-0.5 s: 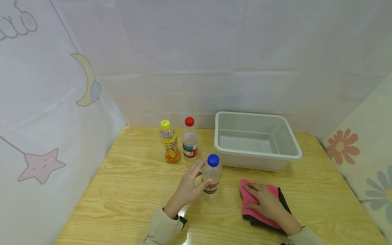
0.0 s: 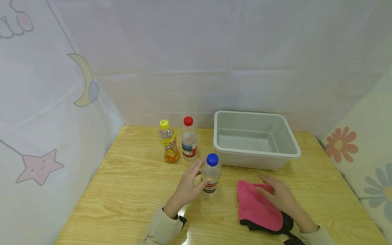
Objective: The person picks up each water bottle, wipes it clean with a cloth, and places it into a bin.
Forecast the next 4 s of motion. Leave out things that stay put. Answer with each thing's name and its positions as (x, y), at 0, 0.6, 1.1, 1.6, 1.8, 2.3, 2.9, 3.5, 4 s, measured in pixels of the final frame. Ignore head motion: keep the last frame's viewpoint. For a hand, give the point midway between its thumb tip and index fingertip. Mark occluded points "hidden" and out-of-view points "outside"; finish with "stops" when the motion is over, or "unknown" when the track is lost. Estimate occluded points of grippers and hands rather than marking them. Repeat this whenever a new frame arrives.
clear Pepsi bottle with blue cap: (211, 176) (211, 176) (211, 176) (211, 176) (211, 176) (212, 176) (223, 170) (240, 151) (251, 129)
right hand: (262, 184) (289, 164) (304, 149) (309, 142) (308, 142) (301, 147) (298, 149) stops

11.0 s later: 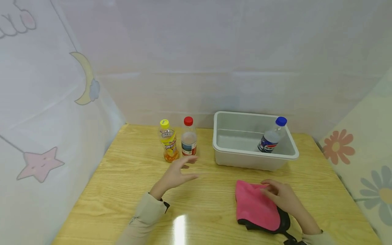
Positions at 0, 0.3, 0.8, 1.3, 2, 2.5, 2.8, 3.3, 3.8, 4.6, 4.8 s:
pink cloth with black trim: (260, 206) (260, 206) (260, 206) (259, 208) (256, 210) (253, 198) (253, 197) (253, 194) (251, 190) (250, 184) (248, 183)
yellow-label bottle with yellow cap: (169, 142) (169, 142) (169, 142) (169, 142) (169, 142) (169, 142) (169, 142) (169, 144) (174, 153) (191, 166) (197, 170)
left hand: (202, 168) (193, 167) (186, 163) (180, 158) (162, 138) (164, 132) (167, 132) (168, 136) (173, 145) (190, 159) (196, 162)
right hand: (265, 189) (260, 193) (251, 206) (249, 208) (251, 199) (252, 189) (253, 187) (254, 186) (256, 183) (256, 178) (253, 177)

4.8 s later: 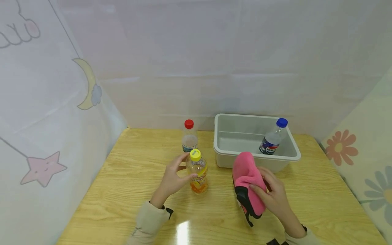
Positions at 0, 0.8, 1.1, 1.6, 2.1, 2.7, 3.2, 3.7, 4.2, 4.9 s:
pink cloth with black trim: (248, 185) (239, 184) (237, 185) (237, 190) (234, 199) (236, 204) (240, 195) (240, 190) (238, 187) (235, 192)
yellow-label bottle with yellow cap: (197, 172) (214, 185) stops
left hand: (197, 165) (216, 177) (219, 177) stops
right hand: (254, 179) (243, 179) (238, 179) (234, 184) (229, 188) (231, 191) (238, 184) (241, 178) (239, 176) (234, 178)

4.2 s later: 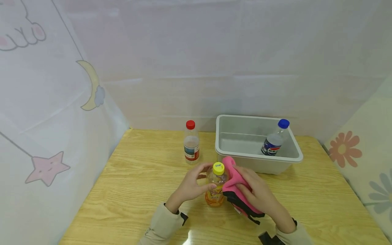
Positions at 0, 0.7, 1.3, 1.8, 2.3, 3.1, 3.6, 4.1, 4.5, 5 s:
pink cloth with black trim: (239, 188) (236, 193) (234, 203) (234, 207) (238, 204) (240, 189) (238, 185) (235, 185) (234, 191) (233, 202)
left hand: (219, 175) (219, 176) (218, 175) (219, 173) (219, 171) (215, 170) stops
right hand: (240, 176) (236, 179) (231, 187) (229, 190) (235, 186) (242, 176) (238, 172) (235, 173) (233, 175) (229, 185)

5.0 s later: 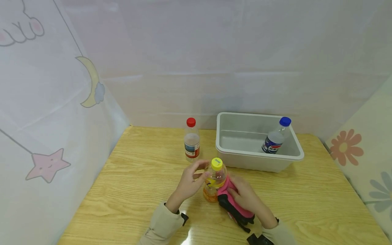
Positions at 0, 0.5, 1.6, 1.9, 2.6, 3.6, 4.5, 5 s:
pink cloth with black trim: (233, 200) (233, 205) (237, 187) (236, 186) (231, 193) (232, 204) (237, 184) (236, 185)
right hand: (229, 183) (228, 185) (238, 173) (237, 173) (232, 176) (228, 186) (238, 171) (236, 172)

